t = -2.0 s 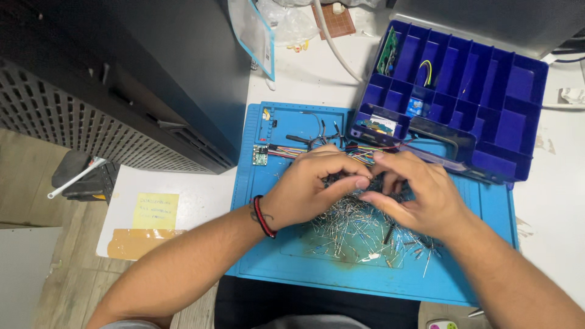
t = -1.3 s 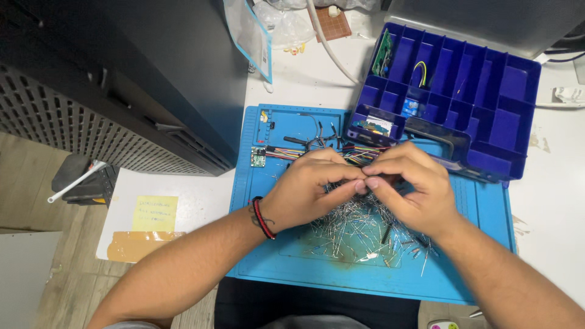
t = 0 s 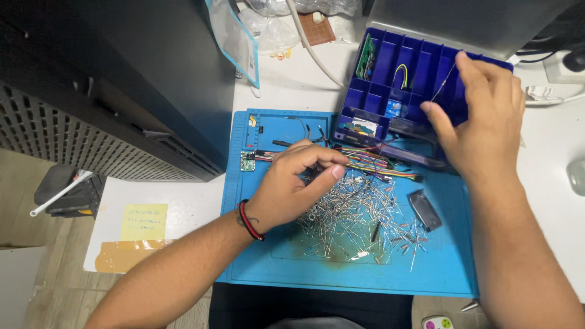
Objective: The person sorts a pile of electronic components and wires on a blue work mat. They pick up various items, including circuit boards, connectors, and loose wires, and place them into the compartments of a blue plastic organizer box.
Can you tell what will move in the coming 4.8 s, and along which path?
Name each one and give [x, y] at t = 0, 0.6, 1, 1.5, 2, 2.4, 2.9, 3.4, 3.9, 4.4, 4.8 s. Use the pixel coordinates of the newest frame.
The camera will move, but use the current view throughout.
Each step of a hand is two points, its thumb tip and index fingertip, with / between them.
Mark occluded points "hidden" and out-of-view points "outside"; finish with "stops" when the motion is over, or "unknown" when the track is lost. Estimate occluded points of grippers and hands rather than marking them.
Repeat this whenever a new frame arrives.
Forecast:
small resistor with wire leads: [444, 82] [438, 88] [433, 92] stops
left hand: [340, 171]/[345, 164] [334, 165]/[338, 157] [336, 192]/[326, 191] [328, 183]/[317, 190] [343, 201]/[334, 186] [343, 186]/[343, 182] [344, 182]/[349, 173] [349, 186]/[356, 173] [347, 178]/[349, 173] [345, 176]/[345, 170] [350, 179]/[349, 170]
right hand: [427, 103]/[459, 57] [441, 93]/[482, 37] [388, 165]/[388, 144] [349, 206]/[355, 204] [350, 193]/[348, 193] [356, 182]/[352, 172] [354, 177]/[351, 174] [357, 175]/[360, 176] [355, 178]/[358, 176] [355, 173]/[356, 173] [357, 171]/[361, 173]

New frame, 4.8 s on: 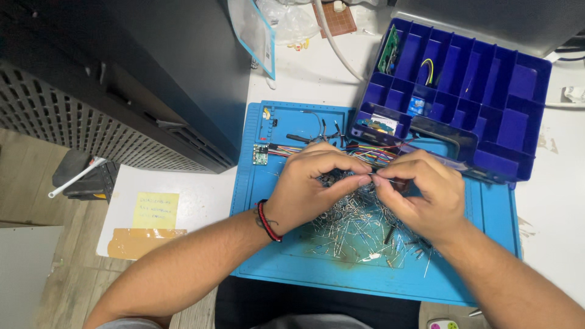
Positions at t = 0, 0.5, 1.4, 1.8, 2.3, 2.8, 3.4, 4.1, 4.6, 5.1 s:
small resistor with wire leads: [373, 175] [375, 185] [373, 183] [375, 186] [373, 188] [373, 182] [374, 178] [371, 177] stops
left hand: [367, 179]/[367, 171] [373, 191]/[375, 184] [370, 185]/[375, 179] [368, 188]/[379, 186] [368, 185]/[377, 185] [365, 185]/[374, 185] [366, 181]/[375, 179] [363, 180]/[369, 175] stops
right hand: [374, 172]/[379, 173] [376, 181]/[382, 183] [371, 182]/[374, 182] [373, 184]/[378, 185] [372, 187]/[375, 188] [377, 179]/[377, 179] [374, 176]/[377, 172] [373, 175]/[374, 175] [375, 174]/[379, 175] [377, 175]/[379, 178]

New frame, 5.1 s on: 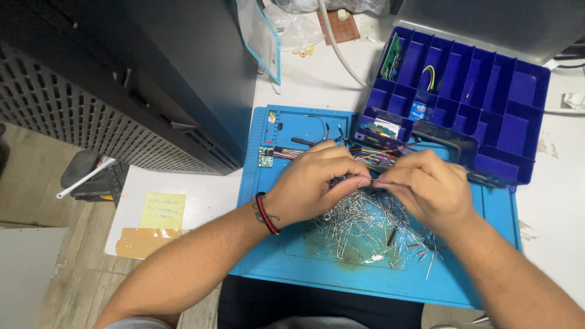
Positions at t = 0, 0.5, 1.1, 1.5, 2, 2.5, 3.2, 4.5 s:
small resistor with wire leads: [373, 182] [375, 182] [371, 189] [371, 189] [372, 186] [373, 183] [373, 185] [487, 80]
left hand: [366, 181]/[370, 180] [367, 184]/[363, 183] [367, 187]/[359, 184] [367, 186]/[364, 183] [366, 187]/[368, 183] [367, 183]/[367, 178] [370, 187]/[364, 181] [361, 168]/[359, 155]
right hand: [380, 176]/[382, 180] [379, 191]/[384, 174] [376, 190]/[379, 187] [378, 184]/[379, 183] [376, 183]/[380, 182] [376, 179]/[381, 181] [373, 182]/[377, 184] [495, 89]/[498, 88]

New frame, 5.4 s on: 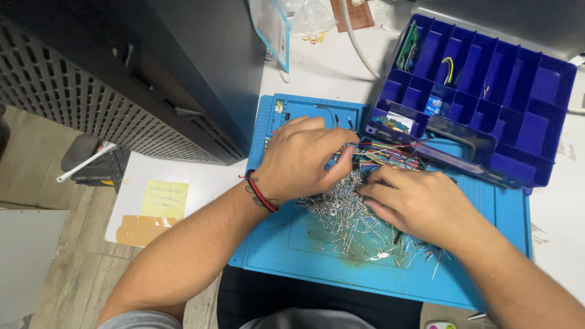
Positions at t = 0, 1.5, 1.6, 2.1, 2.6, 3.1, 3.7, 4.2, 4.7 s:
left hand: [349, 148]/[353, 140] [371, 175]/[368, 177] [373, 177]/[373, 175] [380, 186]/[385, 185] [380, 180]/[390, 170] [379, 184]/[388, 177] [382, 176]/[381, 177] [379, 178]/[382, 176] [375, 179]/[379, 176]
right hand: [366, 203]/[362, 192] [386, 180]/[387, 181] [389, 179]/[392, 180] [386, 183]/[389, 184] [389, 176]/[392, 177] [387, 175]/[388, 177] [389, 180]/[388, 179] [392, 176]/[390, 176] [387, 179]/[386, 180]

